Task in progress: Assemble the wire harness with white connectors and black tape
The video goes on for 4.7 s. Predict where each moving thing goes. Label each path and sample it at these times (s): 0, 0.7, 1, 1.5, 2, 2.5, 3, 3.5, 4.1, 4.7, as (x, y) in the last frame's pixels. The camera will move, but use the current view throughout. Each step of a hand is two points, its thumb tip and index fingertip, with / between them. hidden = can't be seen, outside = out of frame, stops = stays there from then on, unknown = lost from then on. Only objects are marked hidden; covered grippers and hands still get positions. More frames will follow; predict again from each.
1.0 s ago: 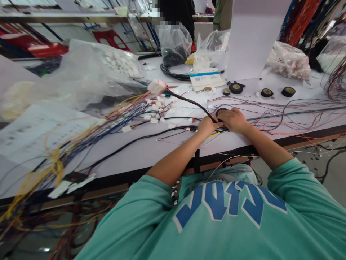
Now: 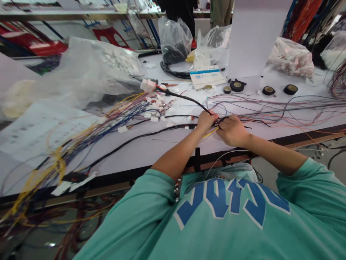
black tape roll: (223, 121) hidden hidden hidden (238, 109) stops
right hand: (221, 126)/(220, 129) (231, 112)/(230, 114) (232, 112)/(228, 113) (224, 116)/(221, 113) (215, 128)/(214, 129) (222, 117)/(216, 118) (221, 132)/(217, 126) (221, 128)/(221, 130) (222, 127)/(217, 126) (220, 126)/(216, 127)

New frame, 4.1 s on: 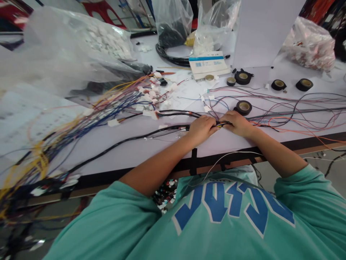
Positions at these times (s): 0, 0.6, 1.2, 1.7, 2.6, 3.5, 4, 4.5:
black tape roll: (243, 108) (243, 108) (243, 108) (243, 108) (244, 102) (218, 133) (216, 135) (215, 135)
left hand: (217, 128)/(213, 129) (213, 126)/(217, 126) (209, 125)/(214, 125) (208, 124)/(211, 128) (209, 127)/(213, 123) (206, 123)/(212, 124) (220, 125)/(211, 126) (216, 124)/(214, 124)
right hand: (223, 126)/(218, 124) (222, 125)/(217, 125) (220, 124)/(215, 123) (220, 124)/(215, 125) (241, 103)/(240, 98) (219, 121)/(223, 123) (213, 128)/(220, 127) (216, 127)/(215, 128)

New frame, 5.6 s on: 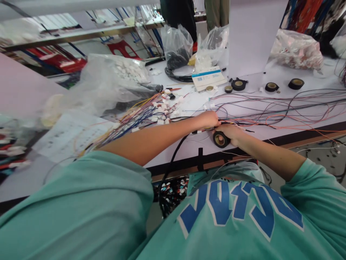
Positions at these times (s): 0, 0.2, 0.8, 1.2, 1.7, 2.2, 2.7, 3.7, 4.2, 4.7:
wire harness with white connectors: (220, 123) (220, 123) (224, 118) (224, 119) stops
black tape roll: (221, 139) (221, 139) (232, 109) hidden hidden hidden hidden hidden hidden (251, 96)
right hand: (213, 131)/(212, 132) (216, 130)/(215, 132) (228, 109)/(228, 114) (230, 111)/(229, 114) (229, 111)/(229, 114) (230, 111)/(229, 114) (230, 111)/(229, 114) (231, 111)/(230, 114) (235, 101)/(234, 96) (248, 96)/(254, 87)

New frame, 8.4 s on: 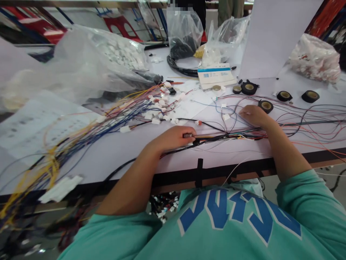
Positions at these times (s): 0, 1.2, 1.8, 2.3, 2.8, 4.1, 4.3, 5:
wire harness with white connectors: (228, 135) (229, 134) (230, 135) (235, 131) (233, 132) (232, 136) (233, 138) (230, 136)
left hand: (194, 138)/(193, 140) (196, 138)/(194, 140) (197, 124)/(197, 118) (253, 103)/(251, 100) (249, 92)/(244, 94) (222, 103)/(223, 105) (230, 97)/(229, 101) (212, 111)/(214, 110)
right hand: (242, 113)/(239, 113) (227, 100)/(229, 101) (264, 54)/(266, 54) (286, 46)/(285, 49) (256, 91)/(250, 95) outside outside (244, 109)/(244, 116)

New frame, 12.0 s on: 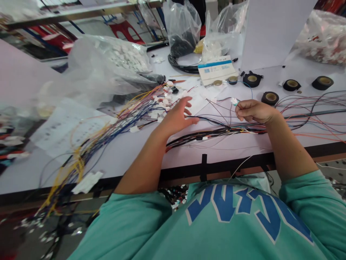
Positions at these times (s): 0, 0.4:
left hand: (198, 120)/(195, 101) (200, 103)/(197, 100)
right hand: (233, 116)/(240, 116) (230, 125)/(234, 124)

